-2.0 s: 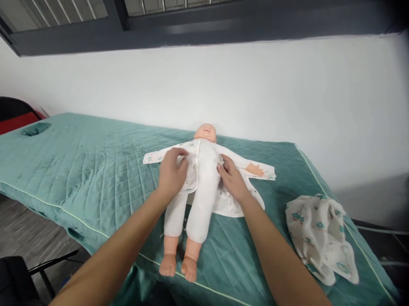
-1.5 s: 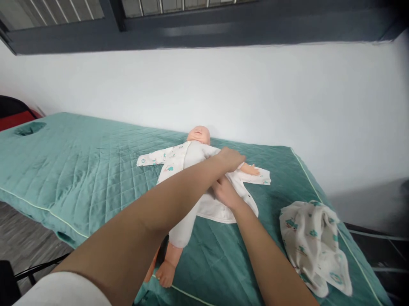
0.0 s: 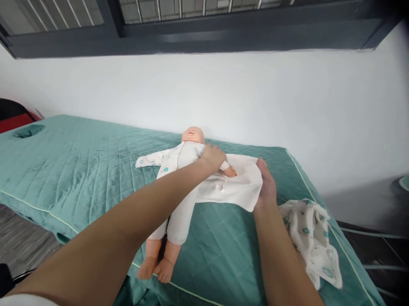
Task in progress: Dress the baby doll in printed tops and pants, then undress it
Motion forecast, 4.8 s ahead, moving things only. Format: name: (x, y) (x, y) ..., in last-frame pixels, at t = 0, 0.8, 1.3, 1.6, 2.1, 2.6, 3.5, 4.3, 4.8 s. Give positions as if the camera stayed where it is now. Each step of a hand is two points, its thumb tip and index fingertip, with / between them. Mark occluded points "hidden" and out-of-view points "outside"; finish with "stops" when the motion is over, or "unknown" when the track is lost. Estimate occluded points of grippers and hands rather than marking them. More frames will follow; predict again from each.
white printed baby top: (198, 167) (206, 171) (198, 168) (194, 170) (188, 168) (191, 169) (189, 167) (189, 171) (191, 171)
left hand: (219, 164)/(222, 158) (219, 151)/(222, 150) (192, 140)/(196, 141) (184, 145)/(186, 143) (158, 199)/(162, 193) (161, 198)/(164, 197) (159, 195)/(161, 199) (152, 197)/(157, 189) (142, 174)/(144, 160)
right hand: (258, 159)/(253, 166) (219, 171)/(220, 159) (211, 176)/(207, 174) (208, 177)/(205, 172) (199, 198)/(200, 177) (215, 199)/(216, 191) (190, 195)/(179, 187) (236, 173)/(232, 170) (256, 175)/(267, 172)

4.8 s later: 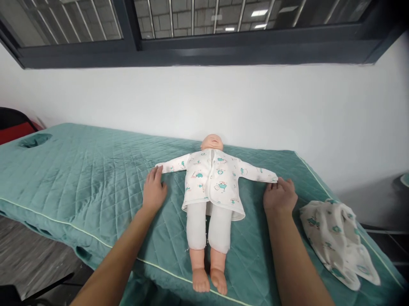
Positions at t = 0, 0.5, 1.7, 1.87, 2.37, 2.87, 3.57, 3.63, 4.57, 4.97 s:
baby doll: (212, 187) (212, 187) (212, 179) (213, 177) stops
white printed baby top: (213, 178) (213, 178) (213, 171) (213, 168) (211, 169) (208, 169) (213, 166) (211, 167) stops
white printed baby pants: (336, 240) (336, 240) (336, 240) (336, 240) (336, 240) (336, 240) (336, 240) (336, 240) (329, 234) (308, 232)
left hand: (163, 182)/(163, 168) (152, 169)/(155, 164) (196, 158)/(202, 160) (197, 157)/(203, 158) (194, 161)/(198, 159) (189, 193)/(189, 181) (191, 179)/(192, 181) (184, 176)/(185, 181) unknown
right hand: (277, 179)/(286, 176) (257, 178)/(261, 174) (233, 165)/(226, 159) (234, 162)/(227, 158) (245, 164)/(243, 161) (235, 193)/(249, 179) (238, 178)/(238, 188) (245, 178)/(245, 187) (329, 237)/(347, 235) (308, 222)/(310, 216)

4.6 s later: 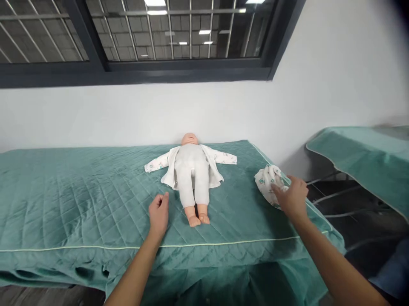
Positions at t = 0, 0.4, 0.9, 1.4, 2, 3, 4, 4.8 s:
white printed baby pants: (270, 184) (258, 185) (218, 191) (150, 209) (152, 228) (175, 199) (197, 203) (205, 198)
right hand: (269, 185)/(277, 181) (255, 177)/(256, 174) (200, 186)/(188, 168) unknown

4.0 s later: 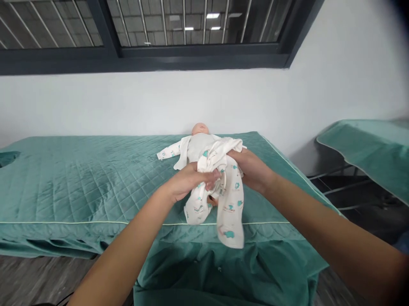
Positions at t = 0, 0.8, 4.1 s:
white printed baby pants: (219, 183) (226, 179) (210, 181)
left hand: (221, 173)/(214, 180) (223, 175)/(224, 168) (207, 156)/(207, 156)
right hand: (220, 147)/(212, 151) (230, 147)/(224, 148) (222, 160)/(219, 160)

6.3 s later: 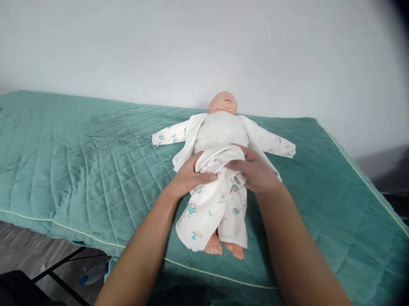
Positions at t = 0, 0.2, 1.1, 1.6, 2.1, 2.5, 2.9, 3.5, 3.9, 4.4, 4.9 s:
white printed baby pants: (214, 196) (217, 194) (223, 204) (235, 224) (230, 235) (215, 230) (219, 226) (230, 236) (215, 225) (213, 208) (216, 209)
left hand: (216, 173)/(216, 156) (219, 177)/(218, 167) (216, 182)/(218, 176) (241, 249)/(237, 223) (219, 289)/(216, 269) (197, 256)/(192, 256) (198, 248)/(193, 245) (203, 251)/(200, 238) (182, 213)/(183, 206) (183, 177)/(181, 176) (193, 216)/(188, 228)
right hand: (221, 163)/(218, 156) (223, 157)/(224, 153) (216, 178)/(217, 172) (228, 199)/(222, 197) (226, 214)/(223, 215) (217, 214)/(215, 210) (218, 215)/(214, 209) (213, 232)/(221, 219) (212, 227)/(214, 213) (212, 190)/(212, 189) (213, 191)/(212, 188)

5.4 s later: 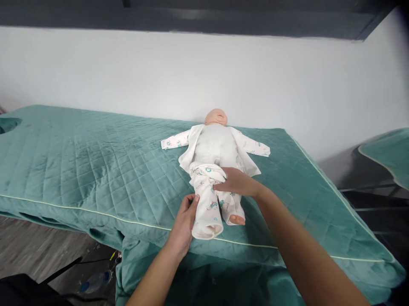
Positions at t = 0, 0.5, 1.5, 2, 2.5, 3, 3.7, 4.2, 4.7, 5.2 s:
white printed baby pants: (215, 196) (214, 194) (213, 188) (216, 192) (216, 192) (216, 192) (216, 192) (216, 189) (216, 191) (217, 193)
left hand: (199, 194)/(200, 199) (196, 190)/(196, 195) (185, 167)/(186, 166) (192, 141)/(190, 142) (181, 137)/(176, 140) (173, 147)/(168, 147) (190, 171)/(191, 174) (190, 166)/(192, 168) (197, 170)/(198, 171) (198, 176)/(194, 175)
right hand: (212, 186)/(211, 180) (214, 182)/(211, 175) (219, 167)/(217, 170) (245, 138)/(244, 141) (246, 142)/(248, 147) (256, 143)/(257, 143) (237, 159)/(240, 171) (238, 167)/(238, 170) (233, 173)/(239, 174) (234, 171)/(238, 174)

